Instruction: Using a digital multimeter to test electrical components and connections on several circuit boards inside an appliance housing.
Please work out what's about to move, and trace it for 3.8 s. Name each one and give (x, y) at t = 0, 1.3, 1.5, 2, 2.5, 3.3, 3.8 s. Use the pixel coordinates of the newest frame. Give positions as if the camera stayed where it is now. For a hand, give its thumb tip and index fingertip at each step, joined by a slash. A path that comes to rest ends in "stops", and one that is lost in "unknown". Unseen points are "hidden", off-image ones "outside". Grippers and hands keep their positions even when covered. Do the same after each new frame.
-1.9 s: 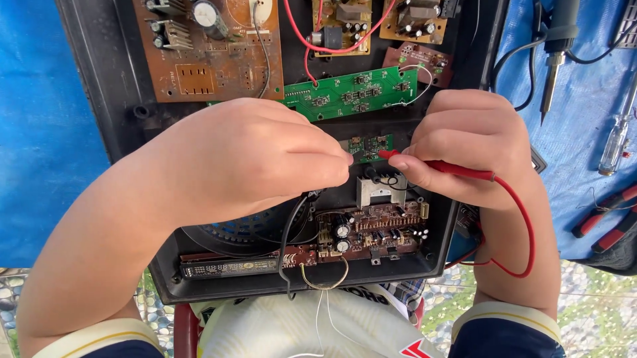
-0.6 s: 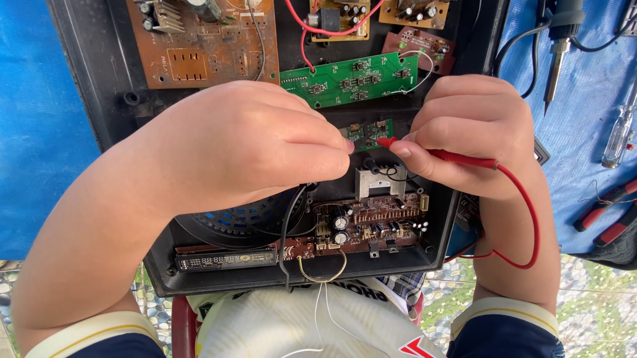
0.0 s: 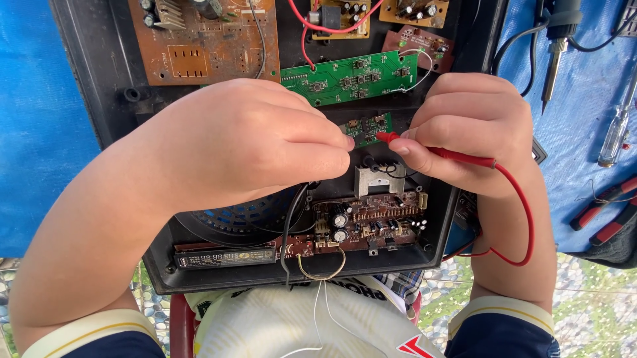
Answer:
red multimeter probe: (436, 151) (443, 143) (444, 141) (444, 142) (446, 145) (430, 169) (456, 154)
black multimeter probe: (312, 184) (328, 162) (327, 167) (322, 164) (325, 152) (328, 161) (322, 138)
left hand: (318, 153)/(330, 165) (327, 150)/(345, 148) (330, 158)/(347, 153) (325, 151)/(347, 148) (309, 144)/(345, 146) (316, 146)/(334, 158) (301, 133)/(325, 141)
right hand: (391, 144)/(419, 149) (401, 123)/(437, 143) (404, 123)/(438, 143) (404, 120)/(439, 144) (409, 122)/(441, 145) (386, 153)/(421, 162) (416, 120)/(453, 153)

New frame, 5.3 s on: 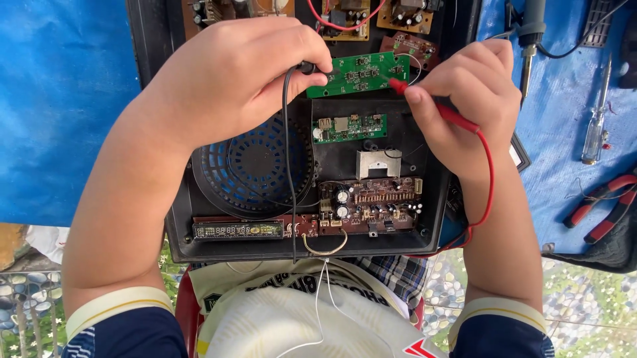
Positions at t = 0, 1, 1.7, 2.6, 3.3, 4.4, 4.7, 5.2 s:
red multimeter probe: (438, 109) (446, 105) (431, 114) (448, 92) (441, 80) (469, 121) (431, 135) (434, 129)
black multimeter probe: (310, 68) (308, 65) (307, 66) (320, 85) (319, 84) (321, 109) (320, 126) (318, 125)
left hand: (314, 75)/(317, 72) (302, 69)/(320, 63) (307, 74)/(322, 64) (319, 95)/(331, 93) (316, 91)/(329, 92) (321, 113)/(338, 117) (309, 127)/(339, 132) (309, 133)/(337, 131)
right hand: (411, 87)/(426, 104) (436, 50)/(426, 53) (412, 71)/(412, 83) (431, 61)/(427, 41) (426, 28)/(425, 30) (491, 99)/(470, 109) (400, 142)/(406, 128) (398, 122)/(427, 137)

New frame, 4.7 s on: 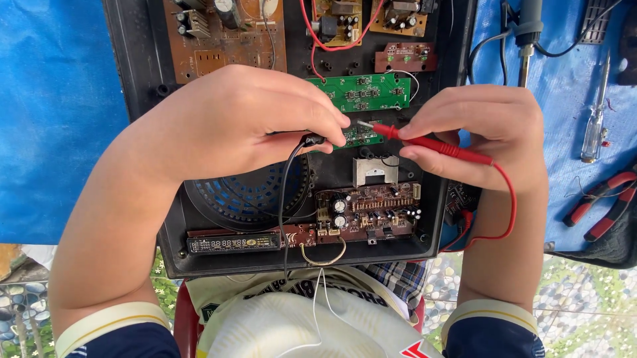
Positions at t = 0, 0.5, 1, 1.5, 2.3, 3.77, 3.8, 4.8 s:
red multimeter probe: (430, 144) (432, 138) (428, 136) (429, 137) (430, 138) (434, 133) (434, 132) (452, 143)
black multimeter probe: (315, 139) (312, 137) (311, 140) (311, 137) (310, 138) (312, 136) (312, 139) (312, 208)
left hand: (303, 140)/(334, 146) (304, 146)/(332, 143) (303, 144)/(332, 143) (303, 145)/(332, 140) (306, 148)/(331, 142) (304, 137)/(330, 139) (305, 139)/(332, 141) (320, 217)/(323, 200)
right hand: (398, 152)/(404, 137) (395, 131)/(425, 144) (390, 125)/(421, 143) (390, 126)/(420, 143) (392, 126)/(426, 146) (400, 116)/(424, 141) (402, 114)/(421, 140) (449, 113)/(428, 138)

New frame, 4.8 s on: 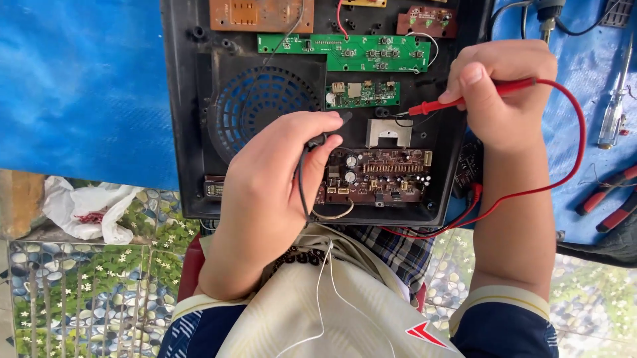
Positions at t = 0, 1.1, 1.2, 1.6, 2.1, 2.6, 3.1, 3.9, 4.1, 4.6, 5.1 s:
red multimeter probe: (466, 98) (436, 92) (435, 94) (438, 95) (440, 95) (439, 95) (439, 96) (441, 96) (440, 96) (441, 96) (485, 123)
black multimeter probe: (326, 133) (359, 109) (360, 110) (363, 113) (362, 114) (362, 113) (362, 113) (363, 113) (362, 114) (358, 112) (381, 190)
left hand: (332, 144)/(337, 126) (332, 141)/(358, 118) (332, 142)/(358, 120) (328, 152)/(359, 122) (330, 150)/(358, 123) (338, 143)/(358, 124) (340, 141)/(358, 123) (338, 142)/(358, 125) (337, 144)/(358, 124) (347, 142)/(358, 124) (390, 183)/(401, 168)
right hand: (465, 61)/(443, 98) (409, 87)/(419, 97) (407, 88)/(422, 99) (411, 85)/(428, 99) (411, 83)/(428, 101) (410, 83)/(429, 100) (409, 85)/(430, 101) (412, 82)/(432, 102) (410, 83)/(432, 102) (410, 83)/(431, 102) (453, 109)/(469, 131)

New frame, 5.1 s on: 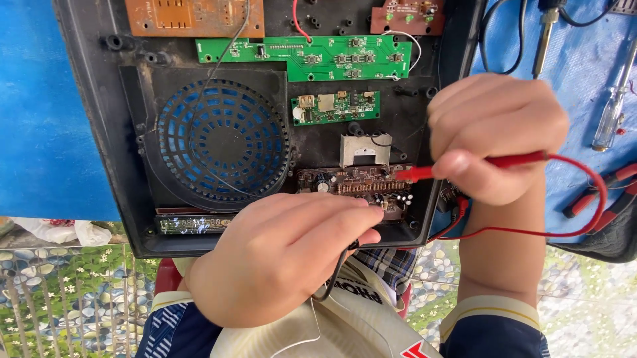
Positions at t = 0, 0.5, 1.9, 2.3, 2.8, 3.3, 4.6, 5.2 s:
red multimeter probe: (474, 166) (418, 178) (418, 175) (418, 174) (415, 176) stops
black multimeter probe: (352, 245) (345, 241) (347, 232) (348, 231) (345, 227) stops
left hand: (362, 234)/(375, 217) (348, 226)/(366, 220) (354, 226)/(363, 214) (354, 224)/(363, 212) (360, 223)/(359, 211) (359, 219)/(356, 207) (361, 224)/(360, 210) (359, 218)/(354, 208)
right hand: (436, 153)/(454, 168) (363, 183)/(426, 175) (361, 179)/(422, 172) stops

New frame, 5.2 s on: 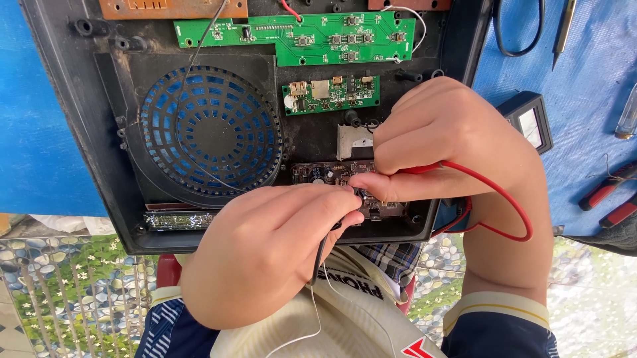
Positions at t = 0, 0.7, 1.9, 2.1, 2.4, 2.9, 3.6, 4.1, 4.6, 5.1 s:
black multimeter probe: (335, 226) (333, 211) (333, 219) (335, 225) (337, 224) (337, 224) (338, 225) (338, 227) (336, 262) (343, 246)
left hand: (354, 218)/(349, 208) (352, 214)/(346, 205) (351, 217)/(348, 209) (354, 220)/(347, 214) (354, 218)/(349, 212) (354, 220)/(352, 209) (353, 220)/(352, 209) (354, 221)/(354, 208) (348, 231)/(367, 222) (354, 232)/(366, 220)

